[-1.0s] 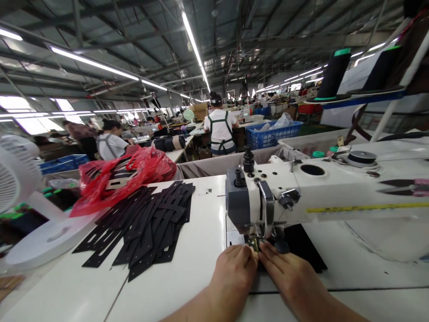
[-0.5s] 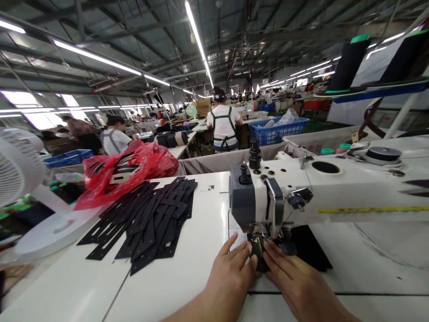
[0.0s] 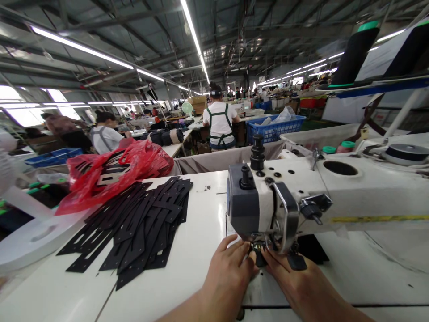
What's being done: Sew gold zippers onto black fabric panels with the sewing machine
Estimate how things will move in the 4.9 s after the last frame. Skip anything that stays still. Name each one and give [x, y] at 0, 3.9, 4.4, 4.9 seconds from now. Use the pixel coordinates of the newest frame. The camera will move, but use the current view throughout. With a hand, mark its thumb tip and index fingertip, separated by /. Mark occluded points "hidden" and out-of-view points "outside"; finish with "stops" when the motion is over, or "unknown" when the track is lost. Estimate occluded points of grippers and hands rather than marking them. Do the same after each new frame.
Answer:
black fabric panel with gold zipper: [282, 250] [317, 301] [319, 292] [312, 299]
left hand: [261, 261]/[257, 261] [255, 272]/[259, 265] [257, 264]/[260, 262] [254, 261]/[260, 259]
right hand: [278, 258]/[259, 254] [305, 236]/[309, 237] [277, 263]/[259, 254] [275, 260]/[257, 253]

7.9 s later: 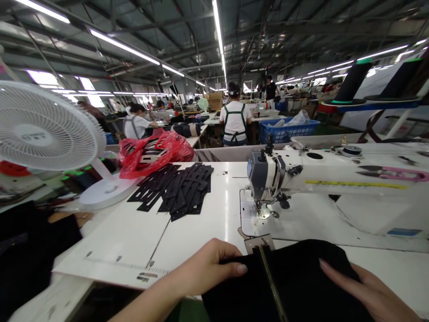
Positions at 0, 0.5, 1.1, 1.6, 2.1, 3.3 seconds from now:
black fabric panel with gold zipper: [282, 284] [259, 285] [248, 275] [251, 256] [256, 258] [262, 252]
left hand: [251, 273]/[249, 279] [238, 247]/[238, 222] [238, 262]/[238, 230] [254, 270]/[255, 231] outside/[250, 292] [242, 306]/[250, 295]

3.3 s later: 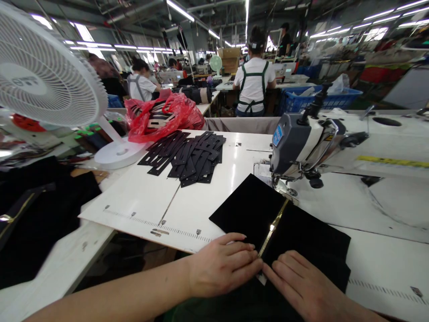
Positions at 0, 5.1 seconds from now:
left hand: [252, 272]/[260, 264] [257, 230]/[271, 213]
right hand: [285, 288]/[261, 268] [346, 268]/[341, 254]

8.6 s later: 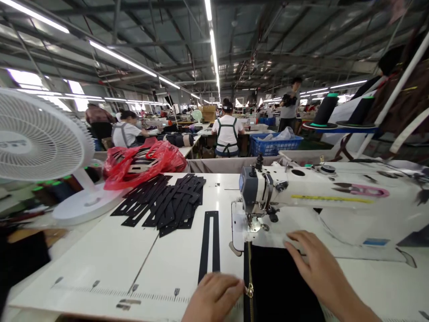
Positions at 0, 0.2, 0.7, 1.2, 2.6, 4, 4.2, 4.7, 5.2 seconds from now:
black fabric panel with gold zipper: [278, 284] [284, 286] [287, 280] [284, 280] [285, 271] [288, 262] [286, 262] [287, 263] [283, 255]
black slotted zipper frame strip: [210, 246] [210, 246] [210, 246] [210, 246] [232, 281] [249, 260] [247, 261] [251, 264] [255, 260]
right hand: [282, 246]/[282, 240] [294, 252]/[304, 258] [289, 233]/[292, 231] [266, 272]/[258, 247] [265, 259]/[253, 238] [260, 261]/[250, 238] [259, 263]/[249, 238] [265, 261]/[254, 238] [267, 263]/[253, 239]

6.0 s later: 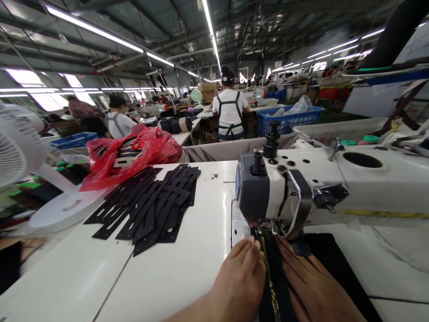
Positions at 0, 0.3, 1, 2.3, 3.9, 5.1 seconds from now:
black fabric panel with gold zipper: [312, 277] [311, 271] [312, 295] [319, 278] [313, 265] [304, 252]
black slotted zipper frame strip: [271, 282] [273, 278] [276, 300] [274, 285] [272, 263] [268, 249]
left hand: [266, 263]/[269, 256] [265, 260]/[269, 254] [266, 262]/[269, 256] [264, 263]/[268, 261] [265, 262]/[269, 256] [264, 254]/[263, 255]

